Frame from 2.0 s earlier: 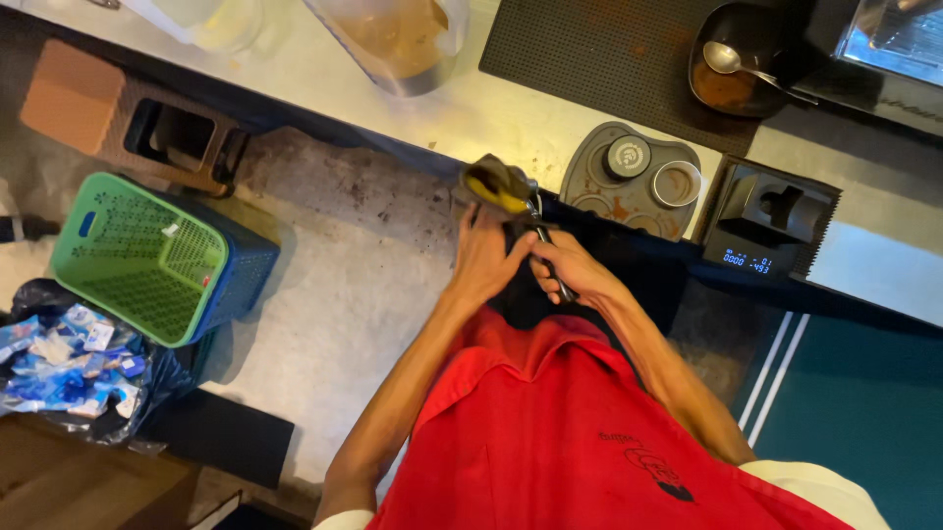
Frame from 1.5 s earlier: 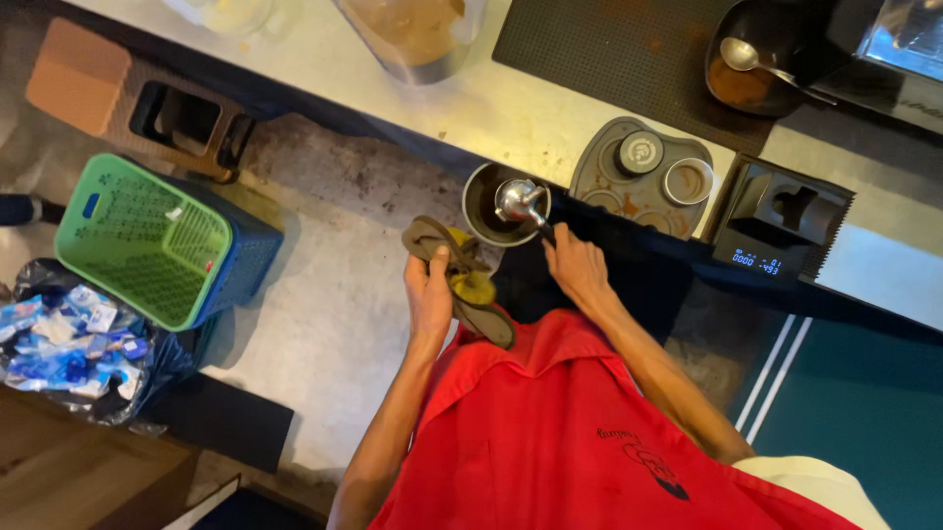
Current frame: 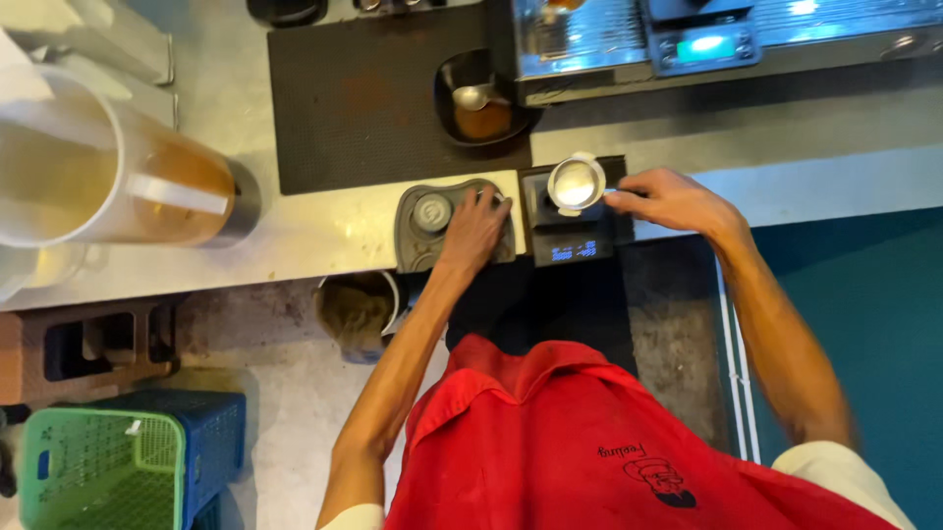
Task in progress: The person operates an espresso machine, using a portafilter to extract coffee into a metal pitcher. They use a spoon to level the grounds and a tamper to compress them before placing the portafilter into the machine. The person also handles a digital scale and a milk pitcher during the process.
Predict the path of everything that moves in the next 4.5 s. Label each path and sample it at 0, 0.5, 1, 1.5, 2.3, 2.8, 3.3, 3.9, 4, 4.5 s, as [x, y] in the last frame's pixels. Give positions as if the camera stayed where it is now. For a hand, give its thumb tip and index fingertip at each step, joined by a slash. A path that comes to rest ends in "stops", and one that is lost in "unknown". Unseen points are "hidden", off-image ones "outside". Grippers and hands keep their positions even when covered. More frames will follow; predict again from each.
portafilter with black handle: [595, 187] [602, 188] [606, 197] [606, 197] [606, 197] [599, 201] [437, 148] [398, 13] [399, 5] [402, 20]
metal dosing ring: [492, 199] [594, 187] [580, 194] [572, 194] [572, 194] [579, 195] [418, 115] outside stops
left hand: [499, 225]/[507, 201] [615, 202]/[610, 152] [604, 207]/[580, 164] [493, 228]/[483, 236] [493, 225]/[484, 235] [495, 221]/[486, 233] [491, 246]/[482, 233] [347, 164]/[332, 148] stops
right hand: [606, 201]/[623, 219] [609, 189]/[622, 192] [613, 250]/[633, 246] [664, 216]/[671, 218] [725, 206]/[716, 224] [641, 208]/[643, 193] [457, 188]/[464, 178] [392, 60]/[406, 55] [395, 54]/[410, 43] [402, 105]/[406, 103]

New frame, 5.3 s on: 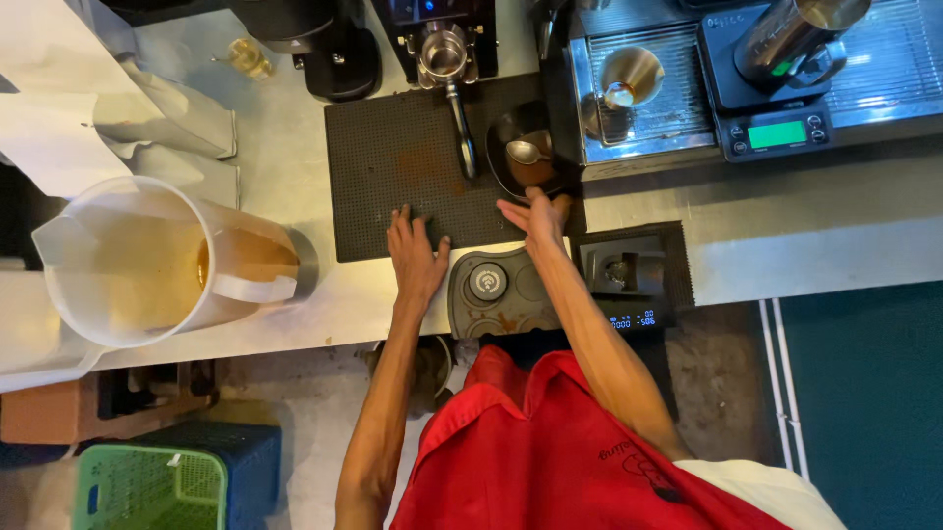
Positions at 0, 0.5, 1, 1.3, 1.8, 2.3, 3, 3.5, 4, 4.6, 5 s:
left hand: [445, 242]/[427, 221] [453, 241]/[431, 221] [454, 240]/[431, 219] [455, 240]/[431, 219] [457, 240]/[432, 217] [461, 246]/[454, 233] [567, 270]/[559, 280] [569, 269]/[561, 263] [584, 267]/[572, 259] stops
right hand: [529, 191]/[542, 193] [522, 174]/[518, 181] [527, 200]/[531, 189] [525, 184]/[525, 187] [519, 201]/[528, 202] [787, 240]/[793, 254] [716, 250]/[728, 256] [730, 244]/[735, 238] [738, 246]/[737, 249] stops

